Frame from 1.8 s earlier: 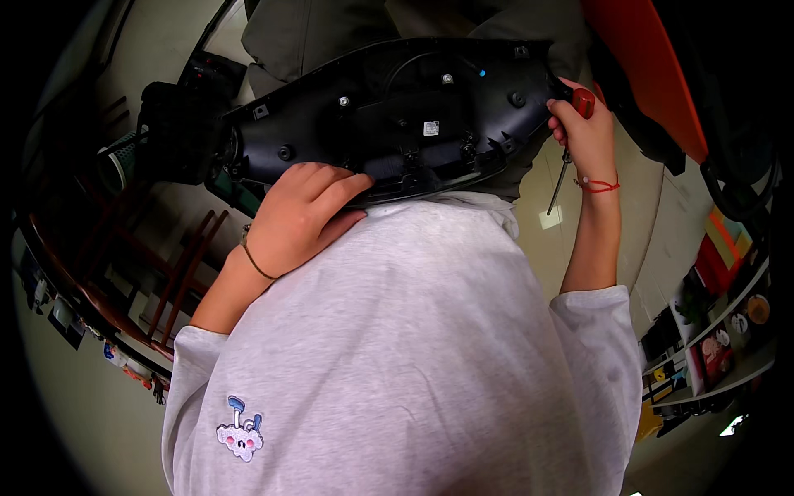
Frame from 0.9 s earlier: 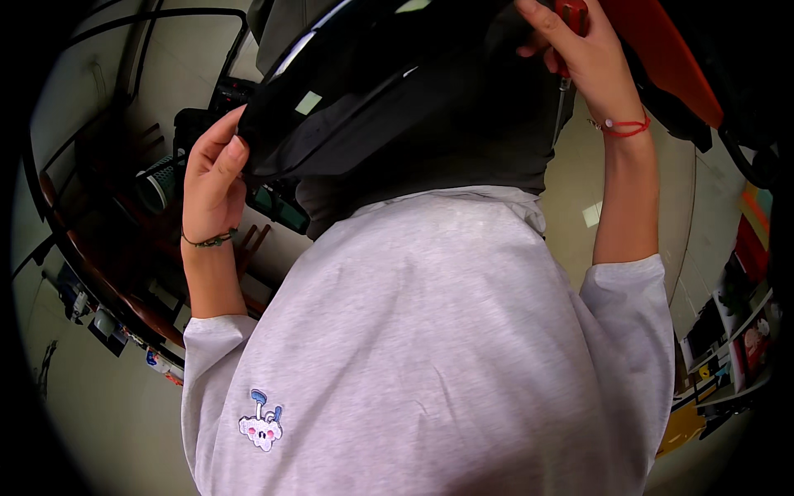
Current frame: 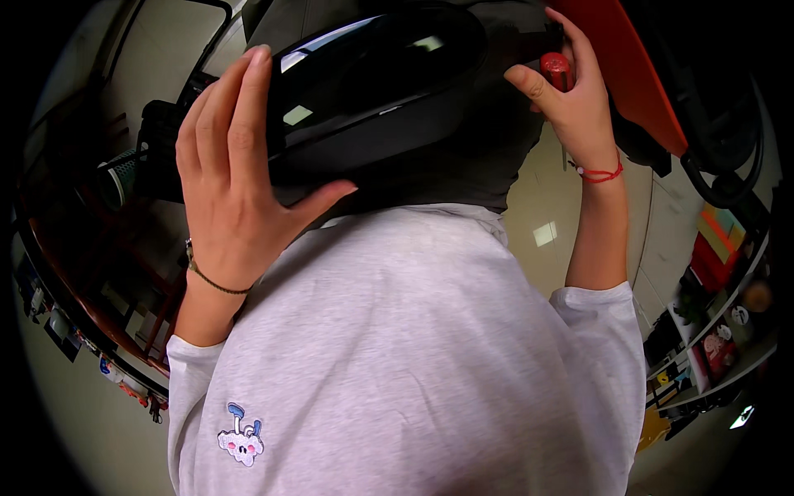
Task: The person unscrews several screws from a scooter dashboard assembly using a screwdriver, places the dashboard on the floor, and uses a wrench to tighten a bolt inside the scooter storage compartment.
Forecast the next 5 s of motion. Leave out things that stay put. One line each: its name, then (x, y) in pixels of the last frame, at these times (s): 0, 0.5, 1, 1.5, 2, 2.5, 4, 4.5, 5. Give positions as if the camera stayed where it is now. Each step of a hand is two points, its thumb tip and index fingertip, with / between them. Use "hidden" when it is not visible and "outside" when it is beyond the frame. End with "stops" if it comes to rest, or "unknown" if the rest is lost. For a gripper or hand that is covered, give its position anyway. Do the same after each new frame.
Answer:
black scooter dashboard assembly: (385, 89) (379, 140) (351, 164) (339, 153) (294, 148) (305, 159) (307, 157) (299, 152) (284, 141)
red-handled screwdriver: (557, 81) (553, 162) (521, 219) (597, 234) (538, 269) (508, 268) (505, 269) (499, 244) (479, 232)
left hand: (331, 176)/(274, 54) (328, 186)/(324, 156) (254, 237)/(303, 201) (274, 210)/(315, 185) (316, 234)/(303, 196) (357, 257)/(334, 218) (349, 251)/(324, 214) (342, 237)/(321, 207) (329, 219)/(308, 200)
right hand: (508, 61)/(545, 13) (499, 170)/(547, 108) (478, 211)/(511, 185) (590, 209)/(595, 193) (583, 344)/(597, 280) (531, 316)/(542, 272) (534, 319)/(563, 300) (540, 283)/(555, 260) (525, 289)/(552, 243)

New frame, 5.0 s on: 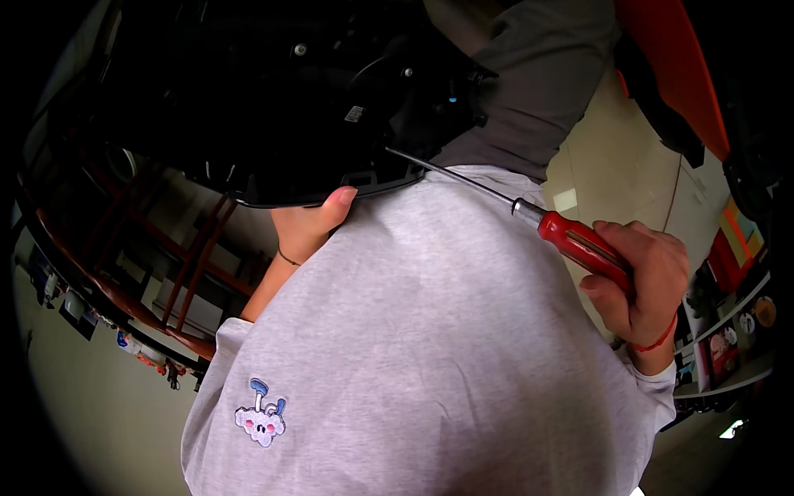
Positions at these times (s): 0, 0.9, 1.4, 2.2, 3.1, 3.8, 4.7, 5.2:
black scooter dashboard assembly: (304, 102) (301, 102) (300, 107) (294, 108) (290, 109) (282, 111) (166, 25) (248, 2)
red-handled screwdriver: (527, 213) (519, 192) (507, 217) (466, 240) (441, 256) (421, 247) (705, 67) outside
left hand: (358, 188)/(332, 166) (340, 184)/(320, 153) (365, 195)/(340, 164) (377, 196)/(355, 169) (367, 188)/(350, 171) (356, 186)/(337, 169) (136, 89)/(162, 56) (245, 15)/(271, 11)
right hand: (570, 279)/(604, 235) (560, 255)/(591, 216) (590, 308)/(643, 283) (549, 326)/(593, 330) (492, 368)/(540, 354) (491, 350)/(547, 287) unknown

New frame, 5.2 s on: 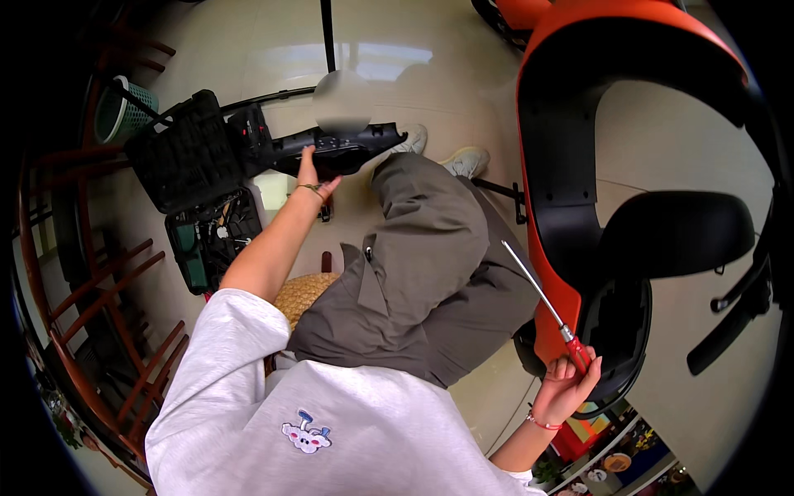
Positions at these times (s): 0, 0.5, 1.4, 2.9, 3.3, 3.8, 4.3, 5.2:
black scooter dashboard assembly: (333, 146) (404, 109) (386, 69) (402, 65) stops
red-handled screwdriver: (556, 317) (553, 275) (543, 265) (502, 314) (501, 360) (560, 361) (674, 341) hidden
black hinged scooter seat: (676, 236) (676, 236) (676, 236) (699, 235) (712, 269) (653, 342) (695, 292) (686, 233)
left hand: (313, 143)/(325, 152) (396, 106)/(401, 121) (374, 69)/(377, 81) (509, 328)/(511, 318) (508, 370)/(512, 362) (566, 373)/(569, 365) (709, 337)/(692, 328) unknown
right hand: (603, 360)/(588, 349) (601, 314)/(584, 303) (593, 290)/(578, 284) (674, 251)/(681, 251) (696, 294)/(693, 301) (631, 403)/(637, 389) (684, 330)/(686, 325) (642, 271)/(657, 265)

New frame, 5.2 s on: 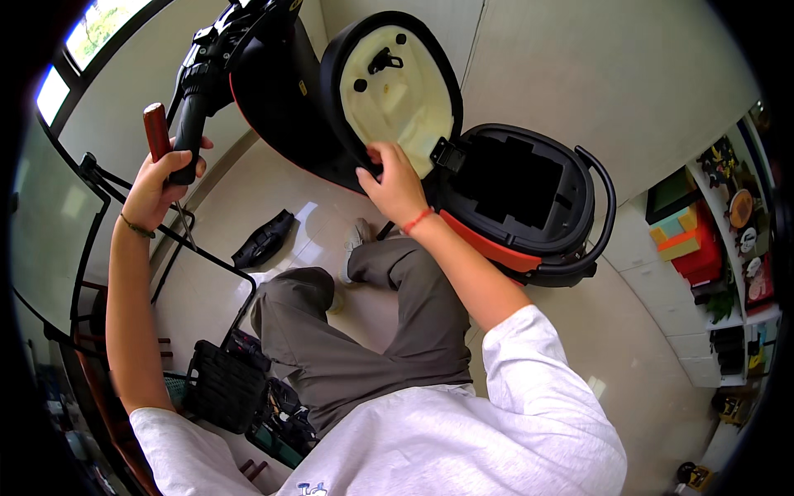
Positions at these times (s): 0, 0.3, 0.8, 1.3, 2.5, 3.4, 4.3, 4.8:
red-handled screwdriver: (167, 174) (200, 215) (292, 312) (280, 297) (270, 318) (281, 325) (264, 320) (261, 324)
black hinged scooter seat: (392, 99) (404, 116) stops
black scooter handlebar: (217, 52) (214, 114) stops
green wrench pouch: (273, 444) (273, 444) (273, 444) (273, 444) (272, 437) (281, 441) (287, 435) (279, 430)
left hand: (191, 149)/(207, 142) (234, 193)/(248, 189) (324, 308)/(315, 299) (333, 399)/(335, 401) (287, 429)/(282, 436) (274, 439)/(267, 435) (314, 448)/(310, 451) (302, 434)/(296, 437)
right hand: (363, 173)/(372, 152) (369, 242)/(368, 229) (363, 278)/(360, 269) (296, 316)/(310, 306) (277, 340)/(293, 336) (281, 352)/(285, 352) (273, 338)/(289, 336) (272, 340)/(288, 337)

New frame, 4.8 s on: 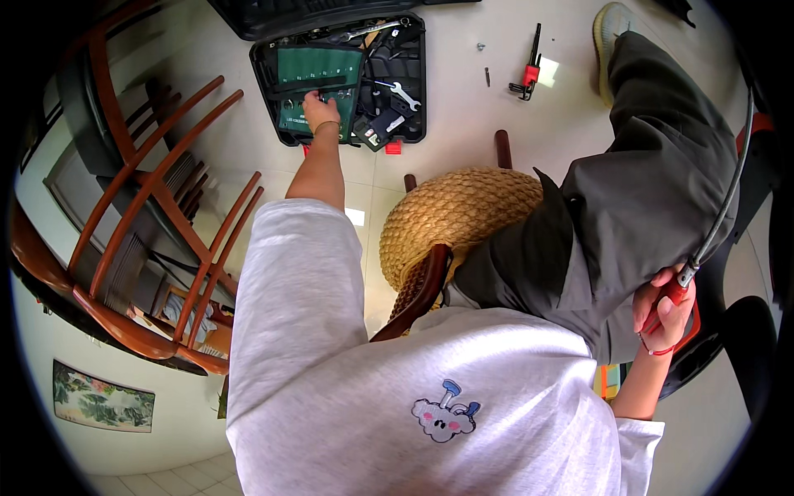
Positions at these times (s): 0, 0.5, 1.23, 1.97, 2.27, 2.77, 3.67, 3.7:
red-handled screwdriver: (695, 263) (670, 258) (660, 375) (689, 382) (698, 337) (606, 346) (653, 393) (653, 393)
small silver wrench: (323, 98) (423, 145) (652, 323) (676, 367) (706, 398) (708, 383) (721, 339) (722, 338)
left hand: (333, 100)/(320, 96) (322, 149)/(321, 147) (633, 335)/(626, 337) (681, 340)/(675, 336) (675, 299)/(678, 294) (587, 323)/(590, 315) (702, 345)/(705, 346) (710, 348)/(715, 350)
right hand: (667, 303)/(657, 280) (613, 282)/(614, 258) (618, 335)/(640, 324) (665, 371)/(671, 367) (693, 404)/(699, 400) (700, 392)/(706, 384) (725, 348)/(722, 340) (726, 346)/(723, 338)

